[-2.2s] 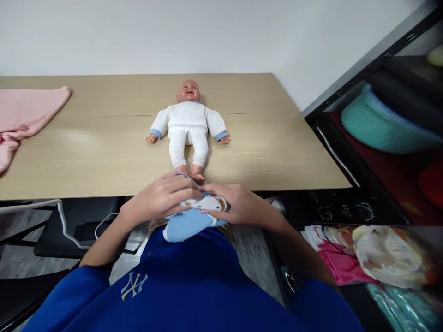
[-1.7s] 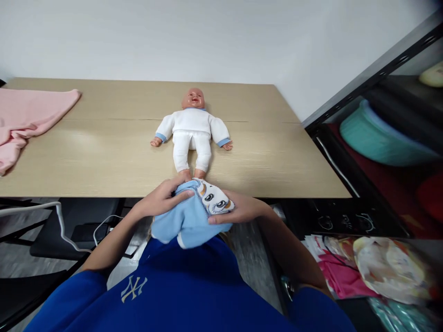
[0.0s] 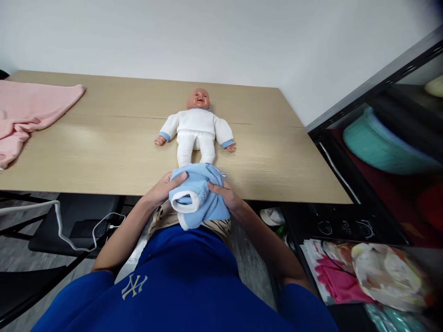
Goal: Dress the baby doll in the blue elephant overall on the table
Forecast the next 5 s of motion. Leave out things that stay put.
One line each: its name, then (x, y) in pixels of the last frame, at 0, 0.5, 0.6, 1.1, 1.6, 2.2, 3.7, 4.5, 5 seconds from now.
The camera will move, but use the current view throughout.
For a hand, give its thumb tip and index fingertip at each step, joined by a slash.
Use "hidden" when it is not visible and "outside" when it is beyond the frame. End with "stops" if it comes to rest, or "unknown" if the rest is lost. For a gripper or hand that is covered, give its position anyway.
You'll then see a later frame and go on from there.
blue elephant overall: (198, 194) (198, 194) (198, 194) (196, 191) (200, 186) (200, 183) (198, 168) (200, 168) (209, 163)
left hand: (190, 172)/(191, 182) (187, 180)/(188, 190) (193, 197)/(192, 189) (183, 183)/(178, 182) (186, 178)/(184, 176) (187, 184)/(185, 170) (183, 166)/(182, 162) (195, 154)/(194, 141) (204, 163)/(207, 158)
right hand: (202, 184)/(191, 175) (200, 206)/(186, 177) (196, 204)/(185, 179) (192, 182)/(186, 177) (195, 175)/(191, 170) (201, 184)/(197, 161) (197, 170)/(198, 163) (214, 163)/(205, 154) (225, 158)/(217, 162)

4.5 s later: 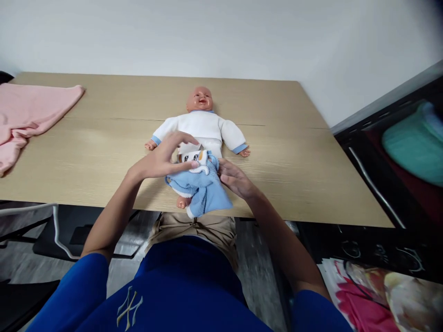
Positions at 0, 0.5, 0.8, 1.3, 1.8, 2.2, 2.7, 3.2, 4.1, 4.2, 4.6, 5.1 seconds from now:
blue elephant overall: (201, 183) (211, 179) (210, 178) (213, 180) (217, 176) (222, 181) (223, 192) (221, 196) (220, 189) (222, 189) (222, 188) (219, 177)
left hand: (194, 167)/(194, 150) (204, 181)/(209, 172) (210, 182)/(216, 174) (209, 180)/(207, 177) (219, 163)/(212, 173) (215, 197)/(222, 188) (215, 186)/(219, 179) (210, 195)/(213, 182) (219, 193)/(224, 172) (219, 192)/(224, 172) (217, 194)/(223, 174) (216, 181)/(211, 179)
right hand: (217, 178)/(207, 165) (229, 175)/(220, 175) unknown

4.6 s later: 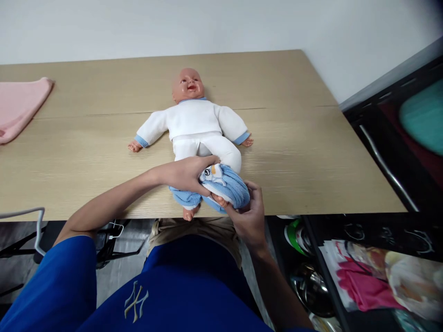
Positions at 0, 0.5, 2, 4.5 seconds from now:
blue elephant overall: (220, 188) (215, 175) (201, 162) (195, 149)
left hand: (215, 198)/(219, 173) (212, 181)/(207, 179) (177, 145)/(172, 146) (165, 125)/(165, 131)
right hand: (218, 197)/(237, 183) (227, 182)/(227, 172) (219, 135)/(221, 134) (218, 126)/(217, 131)

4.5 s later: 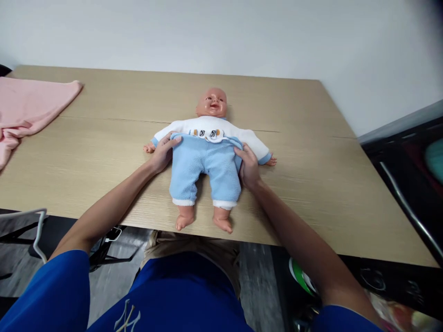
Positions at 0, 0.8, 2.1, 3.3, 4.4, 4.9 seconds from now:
left hand: (181, 137)/(179, 141) (184, 147)/(180, 149) (178, 133)/(177, 138) (166, 122)/(166, 130) unknown
right hand: (232, 144)/(230, 148) (230, 150)/(234, 157) (175, 138)/(164, 136) (185, 132)/(196, 126) (206, 120)/(212, 117) (204, 130)/(208, 126)

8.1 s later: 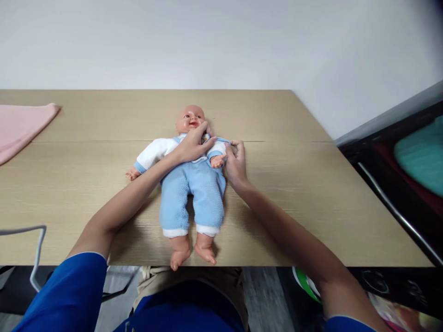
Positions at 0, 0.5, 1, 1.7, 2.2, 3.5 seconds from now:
left hand: (217, 139)/(212, 138) (211, 137)/(211, 136) (204, 138)/(208, 136) (208, 138)/(208, 133) (178, 149)/(174, 151) (169, 158)/(168, 165)

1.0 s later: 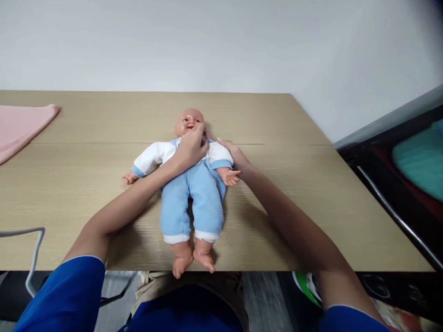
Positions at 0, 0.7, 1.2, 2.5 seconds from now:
left hand: (204, 141)/(208, 138) (208, 140)/(208, 136) (178, 152)/(174, 153) (169, 160)/(167, 168)
right hand: (212, 140)/(211, 144) (243, 162)/(245, 155) (222, 166)/(222, 171) (221, 159)/(225, 161)

